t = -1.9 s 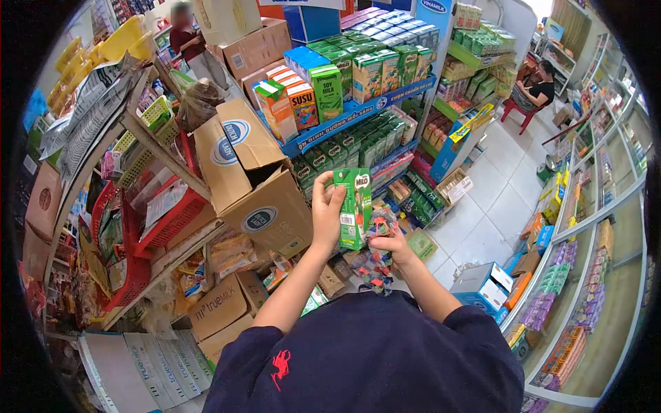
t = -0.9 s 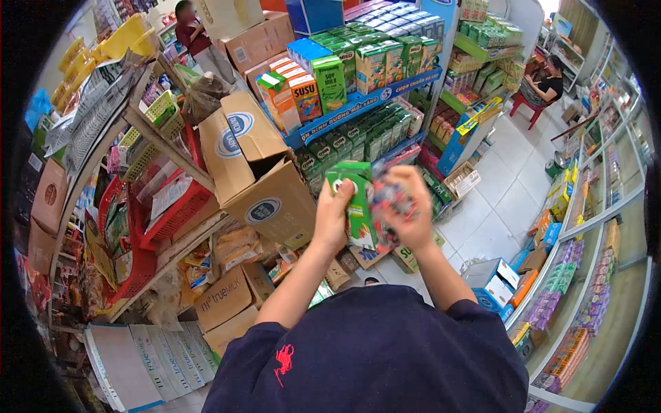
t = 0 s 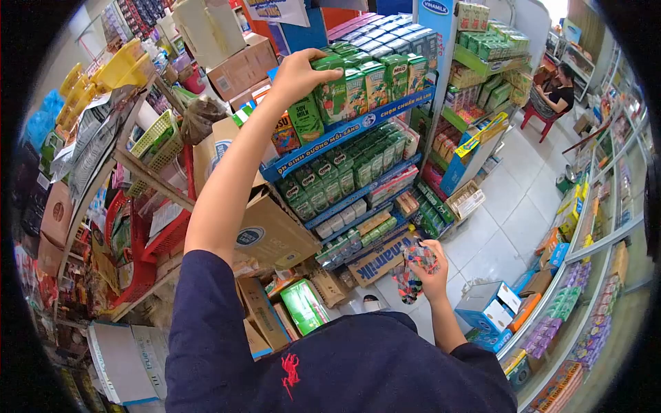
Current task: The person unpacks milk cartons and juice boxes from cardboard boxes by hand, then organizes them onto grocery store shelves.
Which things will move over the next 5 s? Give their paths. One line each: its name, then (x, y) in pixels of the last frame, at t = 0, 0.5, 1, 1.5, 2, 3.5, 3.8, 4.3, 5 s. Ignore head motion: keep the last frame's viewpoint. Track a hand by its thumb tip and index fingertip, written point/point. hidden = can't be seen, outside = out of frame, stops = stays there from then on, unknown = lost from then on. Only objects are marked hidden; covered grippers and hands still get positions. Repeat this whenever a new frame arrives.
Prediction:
grey and red patterned cloth: (415, 268) (407, 249) (265, 294) (265, 319) (270, 298) (226, 346) (232, 338) (230, 343) (224, 349)
bright green soy milk carton pack: (306, 118) (306, 118) (306, 118) (303, 111) (295, 269) (237, 343) (241, 344) (236, 345) (249, 347)
left hand: (340, 74)/(326, 58) (367, 157)/(364, 120) (269, 289)/(252, 272) (247, 309)/(238, 302) (255, 289)/(248, 273) (223, 336)/(220, 315) (230, 333)/(224, 309) (224, 332)/(223, 311) (221, 342)/(217, 320)
right hand: (408, 265)/(417, 246) (402, 245)/(410, 222) (322, 148)/(317, 121) (308, 119)/(297, 86) (287, 291)/(278, 259) (227, 354)/(218, 339) (227, 355)/(220, 341) (226, 355)/(218, 340) (233, 360)/(234, 345)

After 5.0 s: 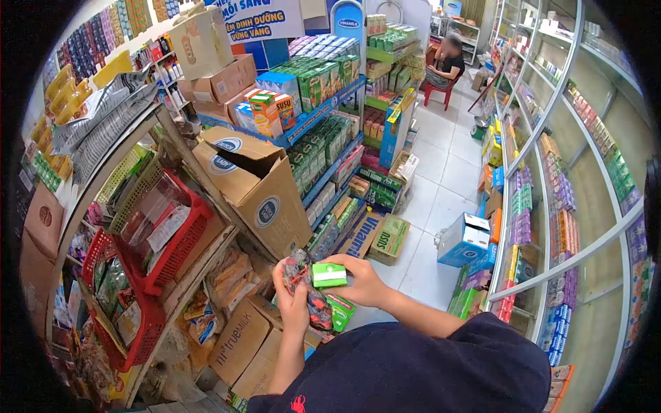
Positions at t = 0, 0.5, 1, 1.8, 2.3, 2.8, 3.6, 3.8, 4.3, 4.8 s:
grey and red patterned cloth: (308, 290) (311, 287) (306, 283) (317, 277) (308, 281) (317, 283) (331, 281) (325, 272) stops
bright green soy milk carton pack: (329, 276) (332, 269) (325, 270) (338, 266) (331, 272) (337, 266) (352, 256) (345, 258) (336, 261) (338, 253)
left hand: (304, 281)/(290, 260) (307, 279)/(290, 258) (301, 277)/(285, 255) (313, 270)/(304, 251) (303, 272)/(294, 252) (312, 270)/(303, 248) (322, 271)/(313, 249) (318, 259)/(306, 241) stops
right hand: (325, 291)/(324, 263) (328, 286)/(326, 255) (325, 286)/(319, 257) (333, 280)/(332, 250) (326, 285)/(326, 255) (330, 282)/(332, 251) (337, 276)/(354, 239) (360, 268)/(350, 235) (340, 280)/(337, 234) (348, 272)/(343, 225)

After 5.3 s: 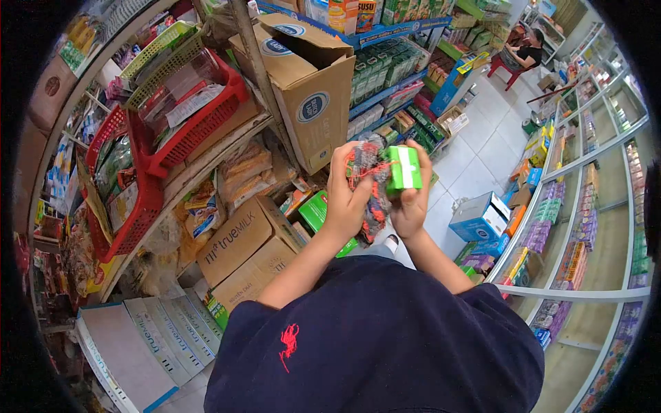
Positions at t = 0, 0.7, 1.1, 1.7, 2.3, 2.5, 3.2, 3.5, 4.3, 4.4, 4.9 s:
grey and red patterned cloth: (372, 188) (355, 223) (349, 205) (374, 201) (383, 212) (381, 229) (372, 227) (383, 216) (401, 195) (393, 199) (403, 198)
bright green soy milk carton pack: (402, 169) (395, 182) (401, 190) (407, 193) (420, 192) (430, 181) (391, 192) (407, 194) (428, 184) (429, 185) (421, 192)
left hand: (368, 176)/(357, 146) (348, 173)/(367, 172) (350, 172)/(350, 160) (379, 180)/(370, 160) (384, 191)/(375, 172) (386, 211)/(378, 190) (365, 188)/(345, 177) (384, 185)/(372, 166) (413, 180)/(405, 156) (399, 185)/(394, 163) (408, 188)/(400, 162)
right hand: (418, 194)/(415, 141) (403, 212)/(405, 156) (397, 203)/(403, 170) (391, 207)/(405, 179) (414, 194)/(422, 172) (437, 167)/(434, 152) (384, 211)/(401, 169) (405, 210)/(418, 170) (426, 206)/(442, 161) (431, 209)/(447, 159) (423, 211)/(423, 170)

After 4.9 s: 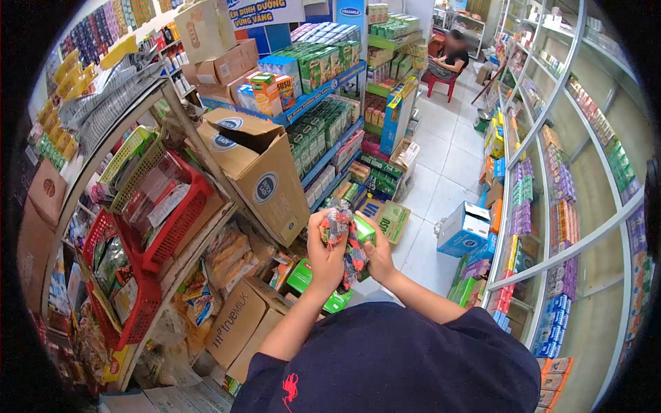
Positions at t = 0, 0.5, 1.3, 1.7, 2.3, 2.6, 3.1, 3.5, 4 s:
grey and red patterned cloth: (344, 240) (335, 234) (329, 240) (311, 232) (329, 235) (322, 231) (320, 218) (337, 253) (337, 261)
bright green soy milk carton pack: (362, 230) (362, 224) (355, 244) (347, 242) (357, 240) (356, 236) (349, 243) (369, 212) (358, 215)
left hand: (346, 231)/(332, 212) (336, 226)/(325, 209) (329, 244)/(328, 216) (317, 231)/(310, 210) (329, 235)/(328, 214) (328, 230)/(325, 212) (314, 215)/(311, 203) (319, 220)/(328, 213) (322, 227)/(335, 223)
right hand: (365, 244)/(361, 211) (357, 240)/(363, 202) (349, 269)/(346, 222) (347, 268)/(343, 219) (346, 261)/(346, 216) (351, 258)/(350, 214) (346, 260)/(344, 217) (387, 201)/(375, 173) (359, 217)/(369, 179)

